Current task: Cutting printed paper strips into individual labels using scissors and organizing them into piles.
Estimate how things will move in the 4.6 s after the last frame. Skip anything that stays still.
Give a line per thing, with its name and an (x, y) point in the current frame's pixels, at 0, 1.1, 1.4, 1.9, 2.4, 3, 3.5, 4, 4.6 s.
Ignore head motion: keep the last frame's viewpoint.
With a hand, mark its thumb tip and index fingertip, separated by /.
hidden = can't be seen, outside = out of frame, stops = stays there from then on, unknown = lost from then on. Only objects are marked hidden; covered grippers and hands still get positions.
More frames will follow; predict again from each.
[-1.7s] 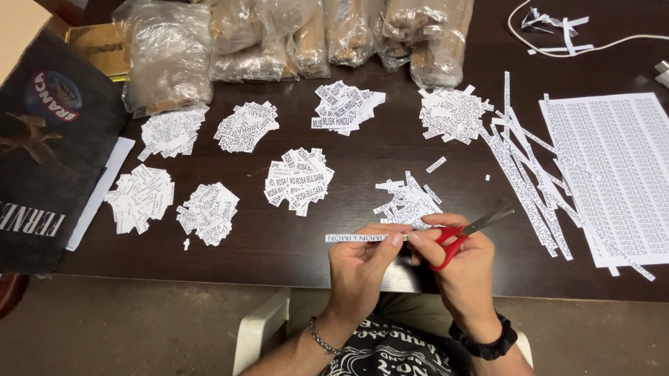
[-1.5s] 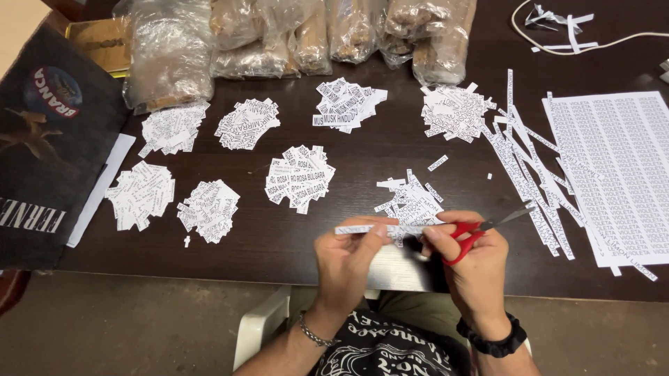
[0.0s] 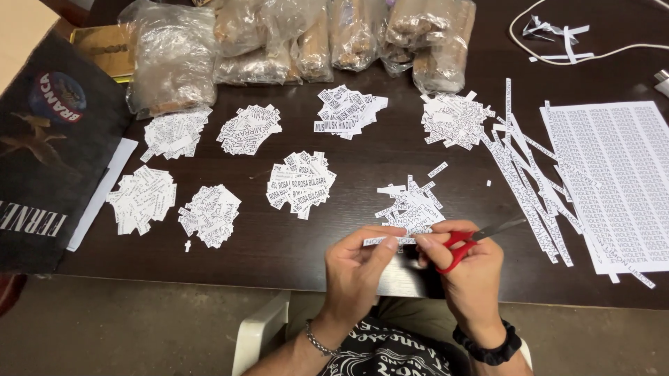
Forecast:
red-handled scissors: (470, 238) (420, 265) (520, 289) (556, 323) (656, 365) outside outside (589, 315) (528, 258)
LIMON paper strip: (392, 240) (385, 227) hidden hidden hidden hidden hidden hidden hidden
LIMON paper strip: (613, 244) (613, 244) (613, 244) (613, 244) (613, 244) (624, 259) (599, 275) (566, 295) (403, 262)
left hand: (394, 241)/(403, 235) (388, 225)/(397, 241) (445, 290)/(382, 287) (470, 232)/(459, 172) (567, 251)/(578, 264) (648, 314)/(668, 308) outside outside/(546, 320) (359, 277)/(363, 254)
right hand: (420, 238)/(433, 231) (400, 284)/(391, 287) (524, 320)/(473, 303) (558, 353)/(503, 335) outside/(577, 362) outside outside (523, 297)/(525, 316) (474, 249)/(486, 240)

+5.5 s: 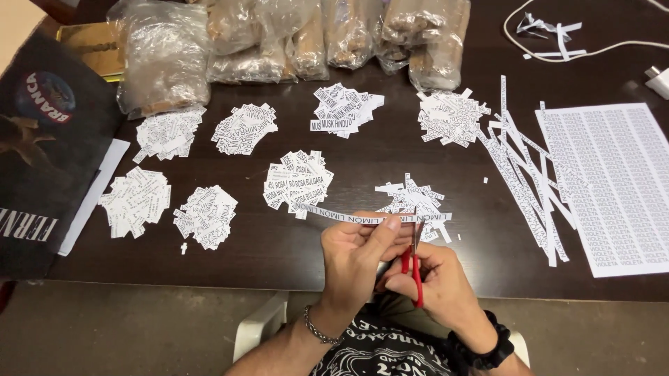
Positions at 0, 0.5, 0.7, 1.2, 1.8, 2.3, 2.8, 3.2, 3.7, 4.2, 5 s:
red-handled scissors: (413, 254) (413, 248) (461, 233) (478, 232) (413, 254) (472, 237) (422, 256) (406, 261) (438, 248) (486, 235) (413, 260)
LIMON paper strip: (376, 220) (365, 220) (358, 223) (349, 220) (383, 224) (377, 234) (368, 213) (394, 228) (384, 231) (407, 231) (416, 232)
left hand: (399, 219)/(408, 223) (397, 218)/(408, 227) (397, 225)/(410, 220) (375, 218)/(382, 217) (399, 223)/(409, 236) (403, 234)/(415, 229) (375, 211)/(380, 212) (397, 227)/(402, 238) (403, 232)/(411, 236) (388, 234)/(396, 235) (398, 233)/(404, 242)
right hand: (383, 280)/(389, 278) (383, 266)/(384, 271) (412, 239)/(413, 232) (437, 235)/(438, 230) (385, 280)/(383, 271) (420, 239)/(424, 235) (400, 280)/(389, 259) (377, 283)/(380, 280) (402, 256)/(398, 252) (434, 235)/(447, 220) (385, 287)/(389, 284)

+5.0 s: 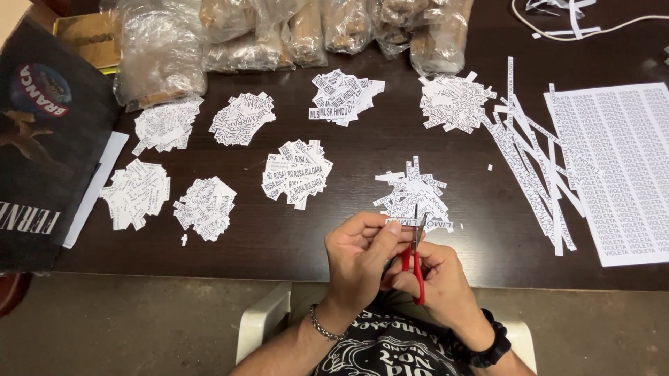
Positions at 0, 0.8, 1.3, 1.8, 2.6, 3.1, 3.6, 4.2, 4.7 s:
red-handled scissors: (414, 251) (528, 303) (590, 335) outside (563, 273) (461, 237) (467, 233) (407, 252) (407, 245)
LIMON paper strip: hidden hidden hidden (563, 225) (487, 258) (390, 228) (360, 221) (349, 200) (359, 213)
left hand: (396, 223)/(403, 233) (445, 245)/(424, 211) (516, 272)/(539, 214) (557, 280)/(555, 291) (446, 217)/(427, 196) (385, 220)/(366, 198) (346, 232)/(347, 196) (372, 200)/(381, 213) (387, 212)/(399, 221)
right hand: (385, 278)/(389, 275) (535, 333)/(484, 329) (606, 375)/(530, 347) (665, 349)/(609, 328) (498, 264)/(513, 251) (404, 245)/(414, 235) (411, 241)/(418, 243) (378, 295)/(376, 268) (376, 273)/(376, 259)

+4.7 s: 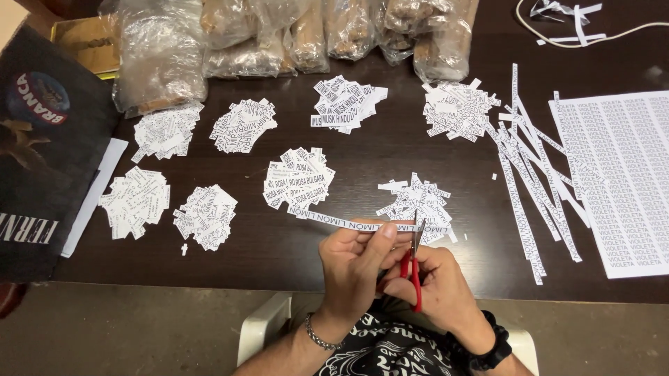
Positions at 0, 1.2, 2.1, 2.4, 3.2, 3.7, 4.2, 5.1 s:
red-handled scissors: (413, 257) (424, 259) (465, 237) (486, 227) (411, 249) (475, 232) (404, 258) (493, 290)
LIMON paper strip: (366, 226) (349, 208) (374, 237) (384, 220) (389, 224) (399, 232) (407, 222) hidden
left hand: (395, 226)/(406, 234) (358, 206)/(373, 219) (394, 236)/(404, 233) (361, 217)/(371, 221) (380, 220)/(387, 230) (391, 234)/(401, 233) (386, 227)/(394, 232) (422, 266)/(367, 275)
right hand: (382, 285)/(381, 271) (398, 297)/(388, 266) (412, 240)/(414, 236) (435, 229)/(436, 233) (383, 273)/(378, 264) (425, 231)/(437, 217) (377, 291)/(381, 280) (495, 322)/(456, 318)

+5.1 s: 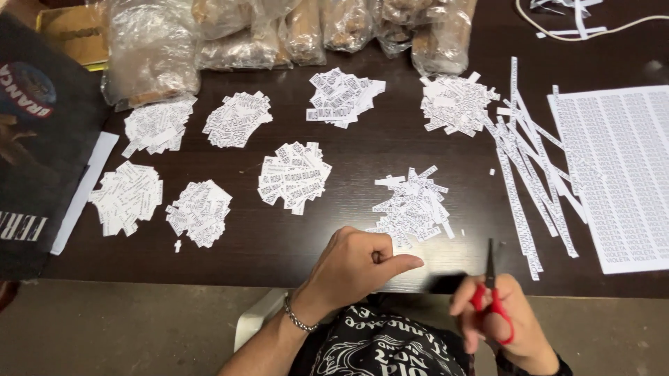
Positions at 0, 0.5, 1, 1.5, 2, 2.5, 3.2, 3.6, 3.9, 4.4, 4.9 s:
red-handled scissors: (490, 286) (637, 368) (613, 334) (544, 298) (508, 261) (492, 256) (406, 268) (408, 268) (463, 252) (456, 253) (404, 269)
LIMON paper strip: (520, 217) (543, 222) (550, 219) (509, 295) (450, 292) (396, 269) (354, 244) (359, 244) (345, 247) (333, 233) (369, 244)
left hand: (419, 263)/(364, 272) (533, 288)/(546, 288) (542, 256)/(556, 253) (463, 329)/(487, 353) (370, 348)/(401, 367) (411, 307)/(401, 273) (387, 241)/(388, 249) (388, 241)/(392, 245) (387, 245)/(397, 248) (361, 229)/(367, 224) (390, 240)/(393, 245)
right hand: (493, 318)/(453, 314) outside (604, 342)/(551, 328) (488, 297)/(484, 291) (455, 269)/(459, 251) (431, 252)/(443, 241) (377, 303)/(376, 276) (380, 301)/(378, 276) (413, 252)/(407, 249) (419, 263)/(412, 256) (375, 300)/(373, 280)

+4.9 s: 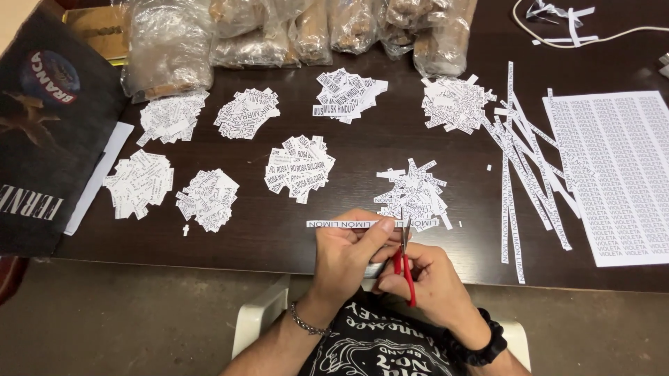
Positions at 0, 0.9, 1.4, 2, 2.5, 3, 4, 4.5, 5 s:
red-handled scissors: (403, 254) (495, 225) (408, 254) (465, 234) (408, 261) (409, 253) (563, 318) (554, 316) (543, 284)
LIMON paper strip: (371, 223) (381, 219) (397, 225) (389, 236) (396, 212) (392, 225) hidden hidden hidden
LIMON paper strip: (505, 210) (505, 210) (505, 210) (505, 210) (505, 210) (505, 210) (505, 210) (511, 231) (495, 282)
left hand: (391, 222)/(394, 228) (376, 220)/(383, 217) (393, 224)/(394, 232) (403, 235)/(411, 239) (384, 214)/(391, 213) (396, 225)/(400, 228) (458, 238)/(461, 184) (507, 282)/(506, 288) (473, 341)/(479, 340)
right hand: (376, 283)/(373, 265) (446, 222)/(451, 215) (380, 283)/(379, 270) (415, 234)/(416, 235) (379, 297)/(376, 270) (383, 273)/(382, 274) (576, 352)/(509, 334) (517, 315)/(509, 306) (491, 280)/(497, 264)

